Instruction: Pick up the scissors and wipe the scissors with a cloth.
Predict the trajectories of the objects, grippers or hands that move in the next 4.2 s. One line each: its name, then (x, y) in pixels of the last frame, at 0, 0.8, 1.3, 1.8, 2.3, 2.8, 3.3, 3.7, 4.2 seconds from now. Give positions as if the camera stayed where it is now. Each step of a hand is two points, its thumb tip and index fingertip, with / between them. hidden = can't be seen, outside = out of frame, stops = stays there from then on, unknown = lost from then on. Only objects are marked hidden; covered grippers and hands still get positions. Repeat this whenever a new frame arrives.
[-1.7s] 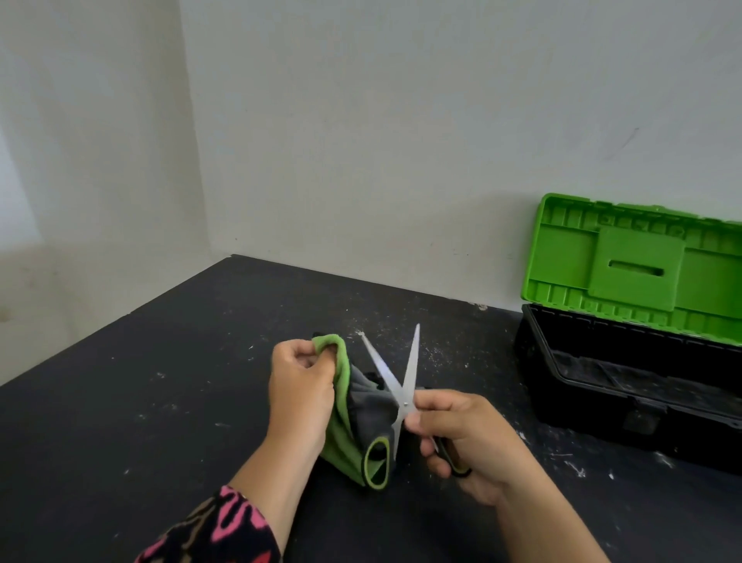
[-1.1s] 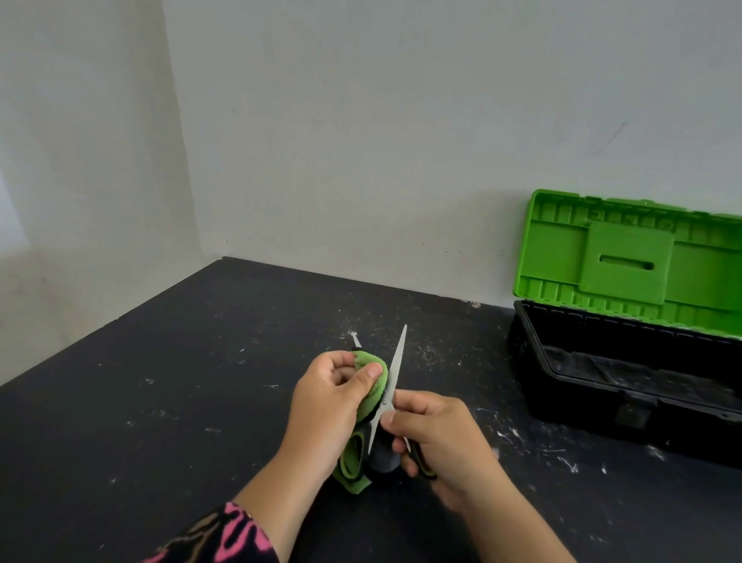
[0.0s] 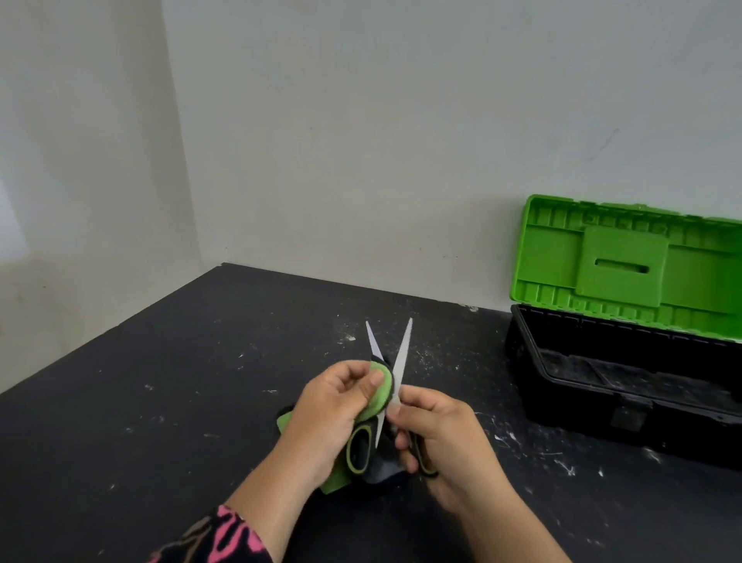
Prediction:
scissors with green and black handles: (391, 398) (392, 396) (397, 396) (389, 383) (384, 417) (394, 391) (372, 377) (382, 402) (390, 413)
green and grey cloth: (354, 435) (350, 445) (366, 448) (363, 445) (346, 425) (373, 465) (374, 453) (409, 410) (386, 446)
left hand: (380, 370)/(382, 375) (377, 375)/(386, 389) (384, 388)/(394, 392) (386, 386)/(388, 393) (348, 357)/(360, 366) (397, 375)/(406, 385) (375, 368)/(387, 357) (384, 387)/(388, 405) (387, 412)/(390, 414)
right hand: (384, 413)/(371, 404) (385, 415)/(371, 399) (399, 415)/(390, 398) (392, 414)/(374, 401) (393, 434)/(376, 424) (394, 408)/(383, 396) (395, 400)/(386, 399) (443, 377)/(440, 370) (398, 395)/(392, 380)

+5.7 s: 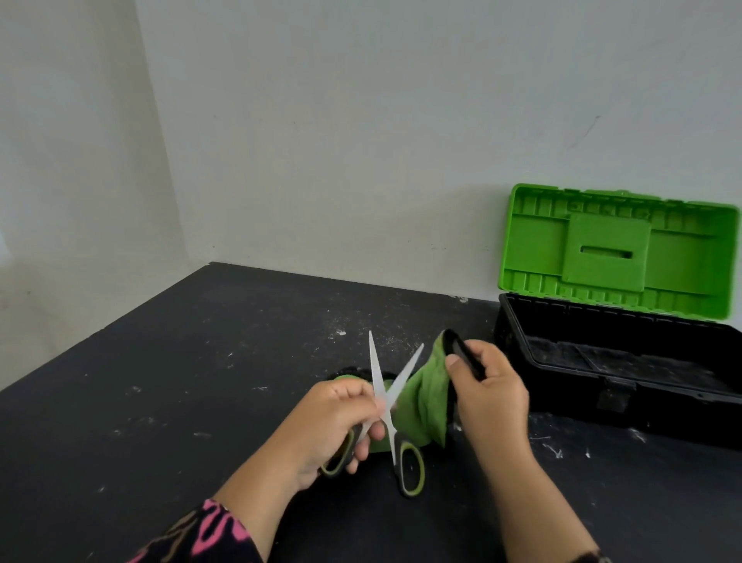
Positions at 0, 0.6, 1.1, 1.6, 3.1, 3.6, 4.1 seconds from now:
scissors with green and black handles: (385, 406) (364, 390) (360, 391) (364, 400) (343, 369) (360, 379) (351, 360)
green and grey cloth: (420, 400) (366, 448) (369, 441) (376, 443) (397, 413) (366, 444) (394, 420)
left hand: (382, 400)/(384, 415) (364, 369)/(371, 401) (353, 357)/(359, 387) (359, 364)/(367, 395) (323, 345)/(345, 366) (343, 352)/(365, 378) (338, 350)/(354, 363)
right hand: (450, 353)/(450, 351) (359, 413)/(346, 403) (375, 419)/(365, 386) (375, 397)/(362, 383) (456, 349)/(450, 346) (367, 393)/(359, 390) (440, 359)/(431, 361)

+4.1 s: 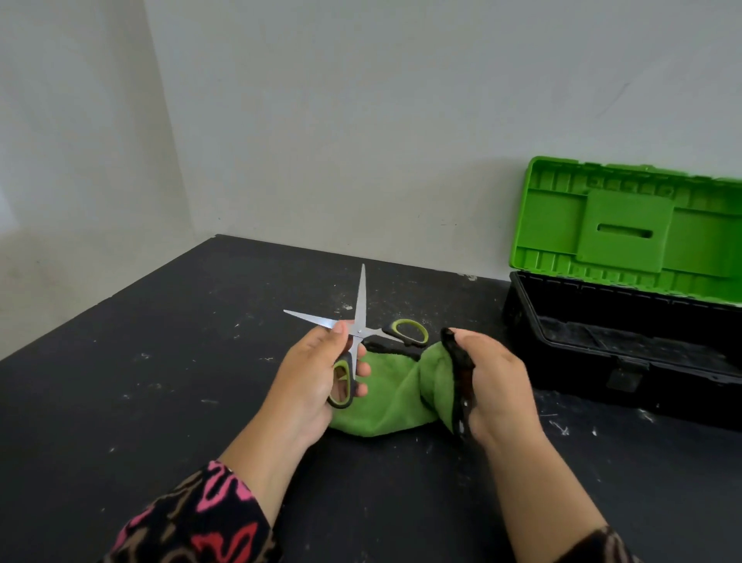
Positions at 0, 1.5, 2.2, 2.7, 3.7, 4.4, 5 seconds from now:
scissors with green and black handles: (358, 332) (383, 364) (374, 359) (384, 362) (360, 349) (389, 382) (379, 383)
green and grey cloth: (400, 392) (385, 416) (378, 420) (387, 416) (388, 404) (396, 414) (387, 418)
left hand: (345, 321)/(361, 335) (372, 374)/(387, 372) (373, 376)/(385, 376) (372, 374)/(393, 369) (349, 348)/(361, 355) (380, 371)/(389, 387) (374, 374)/(381, 390)
right hand: (449, 333)/(439, 335) (396, 353)/(387, 348) (383, 362)/(382, 355) (400, 358)/(402, 367) (427, 349)/(428, 359) (413, 346)/(411, 348) (392, 362)/(384, 366)

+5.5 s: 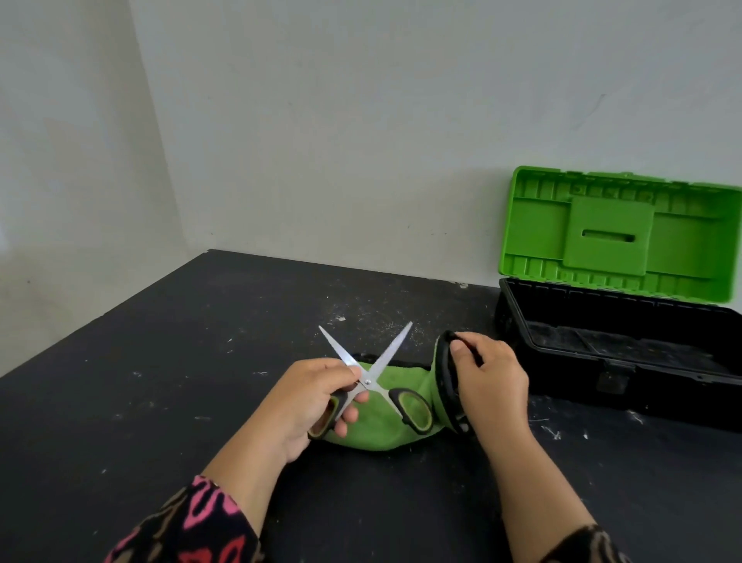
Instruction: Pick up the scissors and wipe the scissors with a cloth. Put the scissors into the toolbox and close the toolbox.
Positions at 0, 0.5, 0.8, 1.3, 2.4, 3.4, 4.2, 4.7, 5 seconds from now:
scissors with green and black handles: (368, 382) (356, 357) (360, 354) (361, 352) (371, 364) (642, 443) (684, 355) (683, 361) (682, 364)
green and grey cloth: (394, 409) (381, 417) stops
left hand: (358, 373)/(366, 387) (348, 351)/(360, 355) (357, 355)/(366, 357) (357, 351)/(371, 354) (368, 364)/(381, 369) (543, 410)/(496, 372) (540, 404)/(497, 367) (534, 404)/(499, 367) (517, 349)/(506, 316)
right hand: (459, 338)/(453, 329) (408, 356)/(389, 363) (397, 356)/(388, 361) (378, 371)/(362, 371) (369, 388)/(366, 402) (653, 459)/(645, 464) (711, 361)/(717, 370) (707, 337)/(682, 335) (655, 325)/(638, 314)

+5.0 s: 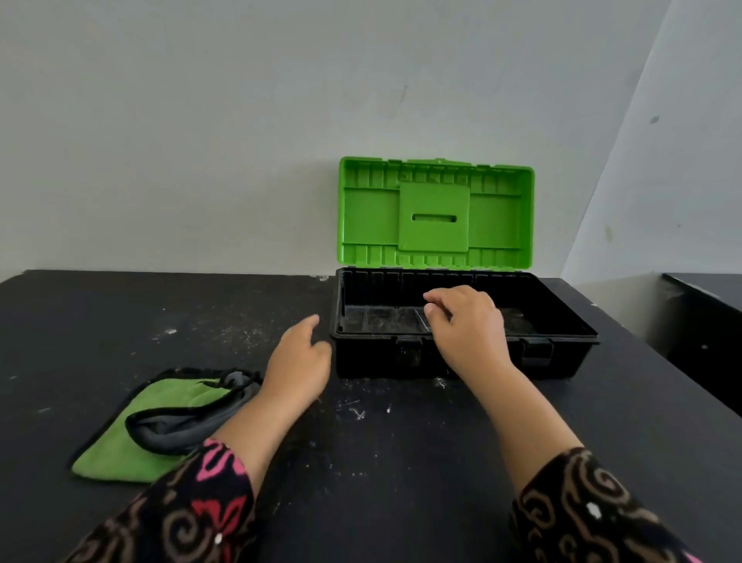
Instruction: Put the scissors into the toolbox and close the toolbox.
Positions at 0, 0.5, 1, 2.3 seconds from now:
green toolbox lid: (436, 215) (436, 215) (434, 216) (455, 302)
left hand: (319, 340)/(318, 308) (366, 200)/(352, 173) (375, 173)/(366, 157) (373, 353)/(382, 307)
right hand: (430, 300)/(424, 291) (421, 199)/(422, 191) (455, 175)/(448, 140) (494, 363)/(490, 342)

